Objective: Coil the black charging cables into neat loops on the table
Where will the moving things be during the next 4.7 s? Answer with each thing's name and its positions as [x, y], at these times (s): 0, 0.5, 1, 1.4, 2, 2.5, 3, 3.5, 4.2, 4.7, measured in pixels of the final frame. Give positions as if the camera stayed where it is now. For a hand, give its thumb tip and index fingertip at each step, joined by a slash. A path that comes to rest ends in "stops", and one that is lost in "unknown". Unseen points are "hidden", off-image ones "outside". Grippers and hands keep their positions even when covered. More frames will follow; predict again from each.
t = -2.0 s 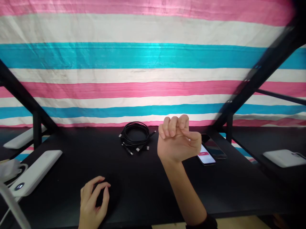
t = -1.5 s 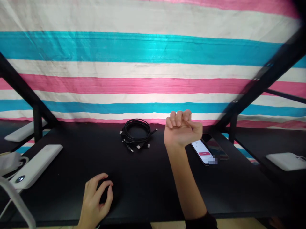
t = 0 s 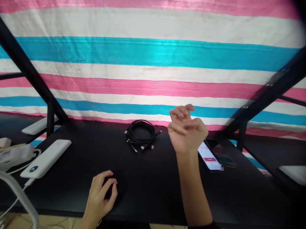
right hand: [186, 124]/[194, 110] [183, 133]/[199, 119] [192, 125]/[198, 119] [187, 112]/[189, 128] [189, 114]/[189, 135] [190, 112]/[192, 134] [192, 110]/[190, 111] [190, 111]/[189, 113] [185, 120]/[185, 123] [185, 123]/[184, 124]

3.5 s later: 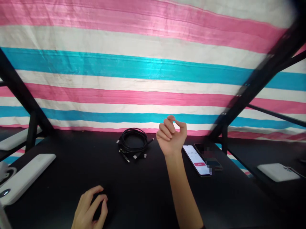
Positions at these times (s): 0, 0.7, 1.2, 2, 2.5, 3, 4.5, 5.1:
bundle of coiled black cables: [133, 143] [133, 143] [133, 143] [133, 143] [133, 143] [133, 143] [114, 146] [79, 146]
left hand: [103, 200]/[107, 198] [103, 199]/[107, 198] [103, 198]/[106, 198] [102, 198]/[106, 198] [103, 198]/[107, 197] [103, 198]/[107, 199] [125, 160]/[118, 157] [87, 154]/[85, 153]
right hand: [175, 121]/[175, 122] [171, 129]/[171, 131] [170, 132]/[170, 133] [161, 142]/[166, 142] [165, 139]/[168, 141] [178, 119]/[177, 123] [159, 122]/[164, 128] [147, 136]/[147, 137]

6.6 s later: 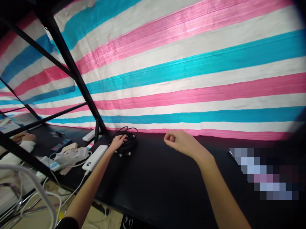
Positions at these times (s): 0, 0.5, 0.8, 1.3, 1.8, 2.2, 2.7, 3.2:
single black cable: [126, 134] [126, 136] [115, 126] [122, 122] [174, 139] [180, 134] [178, 138] [173, 137]
left hand: [128, 136]/[128, 137] [125, 133]/[123, 139] [99, 115]/[104, 120] [102, 120]/[107, 122] [166, 155]/[170, 154] [133, 145]/[132, 143] [127, 140]/[129, 137] [144, 147]/[140, 136]
right hand: [168, 141]/[167, 144] [170, 140]/[170, 143] [169, 140]/[169, 143] [150, 146]/[152, 133] [161, 126]/[159, 123] [176, 124]/[171, 124] [175, 124]/[169, 126] [179, 123]/[169, 133]

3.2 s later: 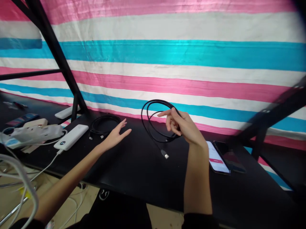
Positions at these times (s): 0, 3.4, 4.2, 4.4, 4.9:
single black cable: [161, 122] [176, 129] [140, 141] [139, 146] [144, 147]
left hand: [129, 129]/[126, 118] [138, 143]/[137, 138] [127, 141]/[126, 133] [120, 142]/[122, 137] [135, 172]/[137, 151]
right hand: [170, 108]/[158, 117] [211, 130]/[235, 152] [140, 174]/[142, 178] [147, 179]/[144, 182] [150, 177]/[170, 192]

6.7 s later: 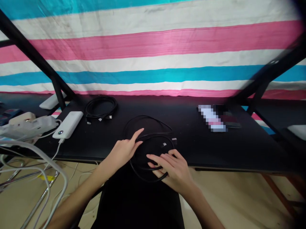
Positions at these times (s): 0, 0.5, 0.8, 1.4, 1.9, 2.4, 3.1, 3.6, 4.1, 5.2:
single black cable: [150, 148] [144, 141] [152, 140] [186, 120] [170, 116] [166, 132] [164, 120] [161, 131] [160, 140] [167, 138]
left hand: [139, 141]/[142, 128] [122, 124]/[116, 114] [122, 120]/[118, 111] [120, 125]/[120, 126] [97, 115]/[108, 105] [168, 138]/[179, 145] [147, 157]/[119, 113] [152, 133]/[149, 108] [155, 132]/[149, 140] [149, 125]/[152, 133]
right hand: [154, 162]/[148, 156] [159, 165]/[157, 165] [181, 148]/[175, 151] [261, 129]/[249, 140] [241, 157]/[230, 143] [195, 156]/[181, 131] [182, 132]/[177, 131] [169, 152]/[155, 151] [174, 130]/[173, 133] [190, 122]/[182, 125]

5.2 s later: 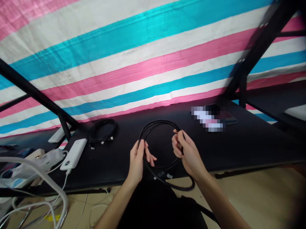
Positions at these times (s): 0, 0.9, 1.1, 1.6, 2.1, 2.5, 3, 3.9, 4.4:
single black cable: [162, 149] [159, 148] [157, 156] [159, 154] [160, 150] [165, 151] [162, 153] [153, 141] [157, 149]
left hand: [144, 140]/[148, 147] [133, 136]/[145, 141] [148, 142]/[137, 133] [144, 150]/[135, 161] [124, 124]/[125, 135] [126, 126]/[128, 129] [130, 135]/[133, 137] [138, 135]/[144, 137] [155, 141]/[155, 148]
right hand: [178, 130]/[173, 134] [173, 140]/[175, 152] [168, 145]/[173, 157] [168, 145]/[173, 152] [175, 144]/[162, 149] [176, 143]/[175, 134] [184, 144]/[177, 138] [166, 140]/[167, 131] [155, 144]/[152, 141]

